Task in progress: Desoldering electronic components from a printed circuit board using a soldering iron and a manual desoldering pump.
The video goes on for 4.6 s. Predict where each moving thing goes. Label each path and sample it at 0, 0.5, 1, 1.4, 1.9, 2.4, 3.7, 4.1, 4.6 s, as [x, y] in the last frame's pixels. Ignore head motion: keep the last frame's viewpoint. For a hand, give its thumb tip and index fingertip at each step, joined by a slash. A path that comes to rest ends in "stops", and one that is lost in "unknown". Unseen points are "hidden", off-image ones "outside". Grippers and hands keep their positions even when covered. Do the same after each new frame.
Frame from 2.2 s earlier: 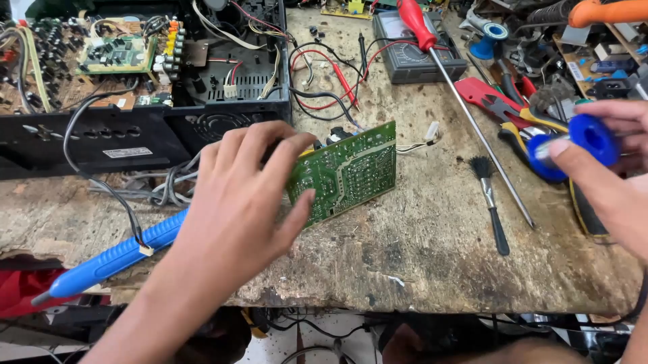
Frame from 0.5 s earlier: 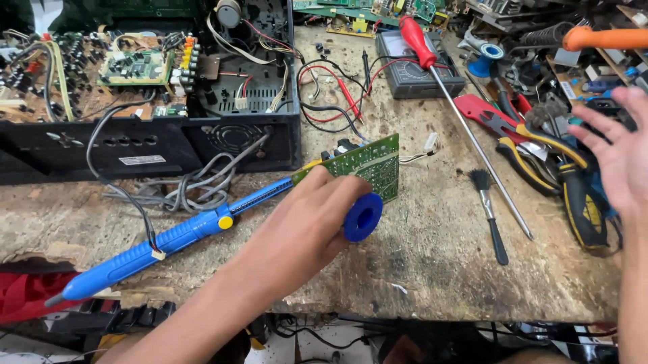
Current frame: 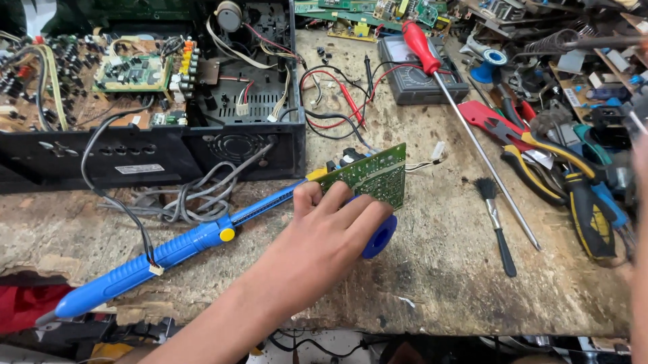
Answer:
blue spool of solder wire: [379, 237] [374, 232] [381, 227] [382, 228] [383, 228] [384, 228] [388, 228] stops
orange-handled soldering iron: [606, 134] [614, 194] [521, 195] [509, 195] stops
left hand: [344, 234]/[378, 225] [347, 220]/[371, 217] [346, 217]/[377, 213] [352, 215]/[374, 218] [355, 213]/[374, 218] [350, 209]/[373, 218] [354, 212]/[378, 218] stops

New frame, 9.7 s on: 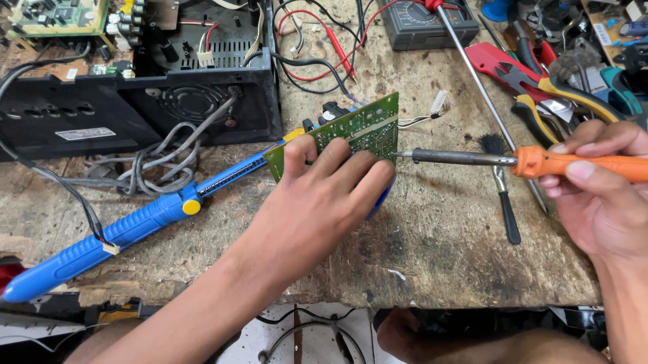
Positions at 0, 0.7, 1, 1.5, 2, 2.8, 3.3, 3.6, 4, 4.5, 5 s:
green printed circuit board: [354, 136] [338, 159] [338, 159] [338, 159] [338, 159] [338, 159] [338, 159] [338, 159] [338, 159] [328, 148] [334, 141]
blue spool of solder wire: [379, 202] [400, 229] [400, 229] [400, 229] [400, 229] [400, 229] [400, 229] [400, 229] [400, 229] [541, 190] [577, 204]
orange-handled soldering iron: [529, 162] [613, 143] [629, 136] [646, 127] outside outside [560, 237] outside [526, 153] outside outside
blue desoldering pump: [166, 208] [166, 208] [166, 208] [170, 214] [46, 211] outside [256, 332] [390, 299] [158, 86] [249, 97] [277, 100]
left hand: [330, 188]/[368, 186] [423, 290]/[395, 153] [227, 182]/[183, 148] [172, 243]/[148, 206] [76, 246]/[12, 191] [318, 332]/[312, 363] [398, 293]/[399, 324] [428, 320]/[370, 285] [249, 70]/[222, 87] [304, 157]/[239, 112] [308, 154]/[258, 109]
right hand: [574, 166]/[586, 158] outside outside outside outside outside [494, 255]/[513, 243] [624, 286]/outside [411, 254]/[482, 223] [536, 203]/[621, 159] [617, 189]/outside

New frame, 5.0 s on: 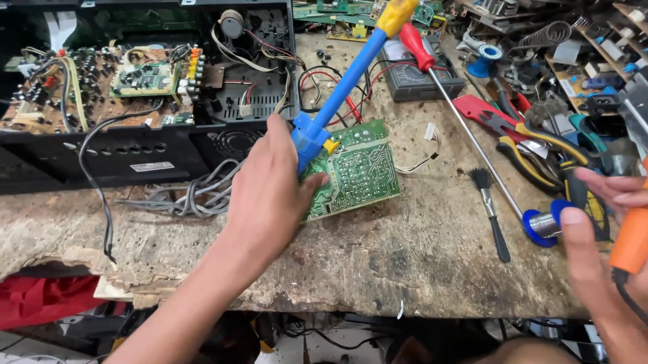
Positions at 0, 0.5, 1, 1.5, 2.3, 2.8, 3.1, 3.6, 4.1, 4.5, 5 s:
green printed circuit board: [346, 172] [345, 169] [337, 170] [325, 176] [304, 182] [304, 182] [304, 182] [304, 182] [304, 182] [318, 170] [283, 187]
orange-handled soldering iron: [634, 235] [448, 134] [445, 133] [442, 139] [541, 152] [535, 220] [477, 273] [455, 289] [447, 290] [436, 290] [425, 293]
blue desoldering pump: [307, 142] [307, 143] [298, 143] [266, 149] [188, 83] [255, 78] [226, 81] [216, 86] [220, 90] [229, 90] [274, 102]
left hand: [327, 182]/[291, 148] [331, 178]/[291, 151] [318, 162]/[286, 155] [287, 164]/[265, 163] [218, 69]/[258, 109] [273, 56]/[293, 76] [226, 59]/[267, 83] [219, 65]/[261, 88] [225, 69]/[264, 87] [243, 73]/[271, 89] [294, 90]/[313, 90]
right hand: [567, 207]/[588, 176] [400, 199]/[429, 177] [399, 196]/[427, 171] [395, 206]/[424, 181] [580, 215]/[562, 173] [580, 265]/[575, 227] [500, 318]/[491, 313] [484, 310]/[450, 321] [477, 317]/[439, 326] [443, 318]/[426, 323] [434, 320]/[418, 327]

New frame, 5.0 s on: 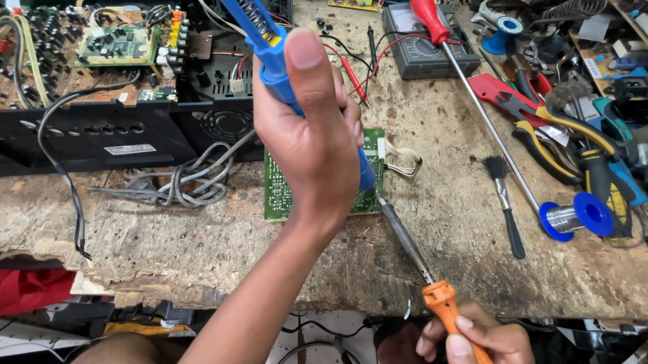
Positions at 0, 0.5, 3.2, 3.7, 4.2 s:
green printed circuit board: [283, 182] [326, 169] stops
orange-handled soldering iron: [439, 297] [435, 297] [564, 325] hidden hidden
blue desoldering pump: [277, 76] [280, 80] [247, 358] [437, 328] [285, 24]
left hand: [306, 59]/[325, 62] [315, 63]/[327, 71] [429, 355]/outside [470, 353]/[409, 317] outside/[338, 76]
right hand: [450, 329]/[431, 334] [444, 326]/[424, 337] [544, 352]/[541, 356] unknown

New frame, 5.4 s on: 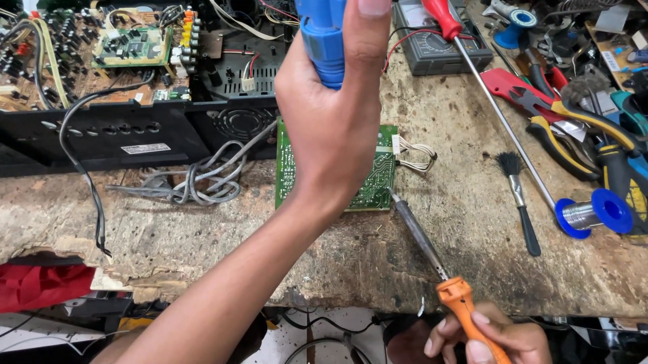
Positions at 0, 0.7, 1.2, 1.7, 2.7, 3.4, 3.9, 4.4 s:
orange-handled soldering iron: [455, 293] [450, 294] [450, 294] [447, 292] [453, 289] outside [627, 309] hidden
blue desoldering pump: [324, 49] [346, 43] [377, 53] [354, 52] [358, 54] [321, 106] [250, 338] [293, 352]
left hand: [372, 11]/[352, 71] [403, 6]/[375, 66] [442, 30]/[413, 41] [412, 21]/[392, 44] [406, 41]/[394, 74] [346, 160]/[309, 120] [413, 350]/[376, 363] [439, 335]/[404, 335]
right hand: [465, 338]/[441, 330] [467, 341]/[459, 328] [465, 343]/[459, 319] [454, 333]/[439, 332] [465, 337]/[463, 320] outside/[625, 338] outside unknown

